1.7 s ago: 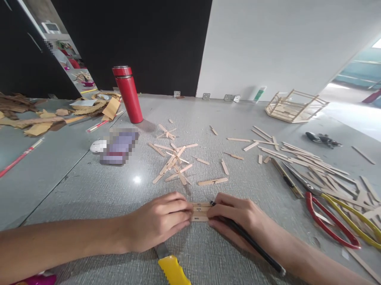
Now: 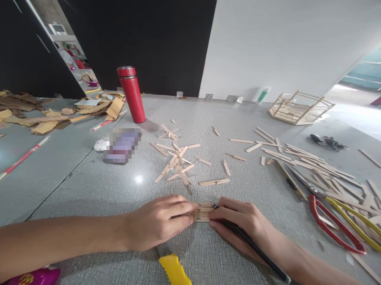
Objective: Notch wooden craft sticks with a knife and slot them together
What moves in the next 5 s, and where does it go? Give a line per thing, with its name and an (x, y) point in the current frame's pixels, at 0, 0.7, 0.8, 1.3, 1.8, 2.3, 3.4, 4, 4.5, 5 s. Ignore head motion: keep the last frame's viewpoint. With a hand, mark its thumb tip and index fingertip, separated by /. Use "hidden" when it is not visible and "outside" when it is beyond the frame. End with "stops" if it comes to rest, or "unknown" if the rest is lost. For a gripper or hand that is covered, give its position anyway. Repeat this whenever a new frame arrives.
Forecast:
black pen: (252, 243) (253, 244) (253, 243) (265, 226) (237, 208) (238, 215) (237, 212) stops
marked wooden craft stick: (203, 215) (202, 214) (202, 215) (204, 214) (197, 215) stops
marked wooden craft stick: (204, 210) (203, 209) (203, 209) (203, 209) (196, 209) stops
marked wooden craft stick: (204, 205) (203, 205) (203, 205) (203, 205) (194, 205) stops
right hand: (215, 220)/(210, 227) (216, 221)/(212, 228) (216, 220)/(212, 227) (222, 203)/(219, 200) (195, 206)/(210, 219) (196, 203)/(210, 223) (194, 204)/(210, 223) (194, 203)/(211, 222) stops

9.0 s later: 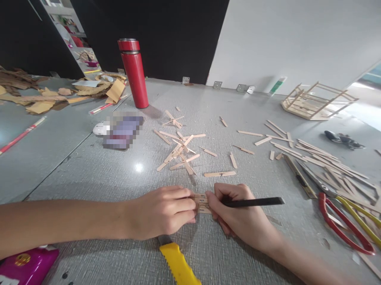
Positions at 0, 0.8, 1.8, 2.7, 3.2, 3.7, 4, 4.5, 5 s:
black pen: (248, 203) (243, 205) (245, 204) (246, 203) (248, 205) (254, 213) (268, 234) (261, 241) (224, 244)
marked wooden craft stick: (201, 201) (199, 203) (200, 202) (202, 203) (204, 202) (206, 200) (210, 199) (207, 199) (205, 200)
marked wooden craft stick: (199, 196) (197, 197) (198, 197) (200, 197) (202, 197) (203, 196) (209, 196) (203, 196) (204, 196)
right hand: (205, 192)/(222, 215) (201, 197)/(220, 214) (205, 194)/(223, 212) (208, 195)/(229, 210) (207, 193)/(223, 212) (207, 196)/(224, 214) (210, 203)/(223, 217) (216, 198)/(212, 209) (209, 210)/(204, 209)

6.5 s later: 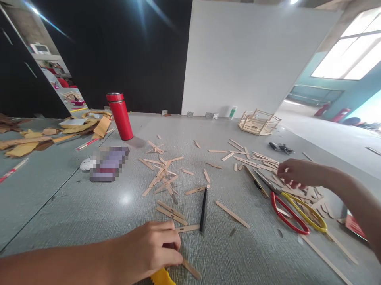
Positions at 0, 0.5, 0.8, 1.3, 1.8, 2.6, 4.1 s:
yellow utility knife: (163, 277) (163, 277) (163, 277) (163, 277) (189, 254) (231, 218) (223, 228)
marked wooden craft stick: (188, 266) (185, 246) (184, 237) (175, 241) (180, 241) (184, 224) (186, 228)
left hand: (173, 252)/(178, 267) (154, 237)/(170, 238) (166, 237)/(182, 239) (166, 230)/(176, 240) (158, 219)/(178, 231) (177, 273)/(193, 234) (176, 260)/(190, 226)
right hand: (269, 148)/(262, 150) (234, 173)/(234, 182) (216, 198)/(204, 200) (193, 250)/(185, 247) unknown

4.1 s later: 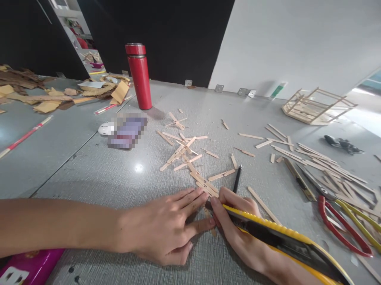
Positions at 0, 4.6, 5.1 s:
left hand: (195, 246)/(214, 215) (193, 242)/(216, 215) (192, 239)/(207, 215)

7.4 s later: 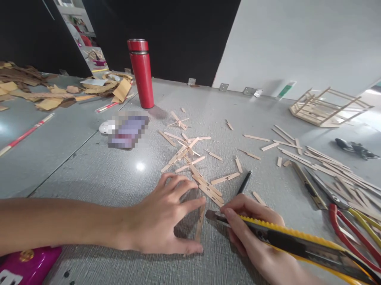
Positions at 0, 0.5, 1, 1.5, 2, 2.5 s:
yellow utility knife: (295, 245) (304, 247) (301, 248) (287, 257) stops
marked wooden craft stick: (199, 224) (198, 224) (211, 220) stops
left hand: (202, 255)/(206, 201) (189, 246)/(196, 238) (197, 275)/(224, 237) (196, 276)/(223, 231) (197, 273)/(224, 229) (198, 268)/(224, 227)
right hand: (222, 210)/(228, 226) (235, 202)/(238, 227) (232, 207)/(228, 216) (226, 207)/(226, 227) (223, 208)/(230, 233) (225, 205)/(228, 229)

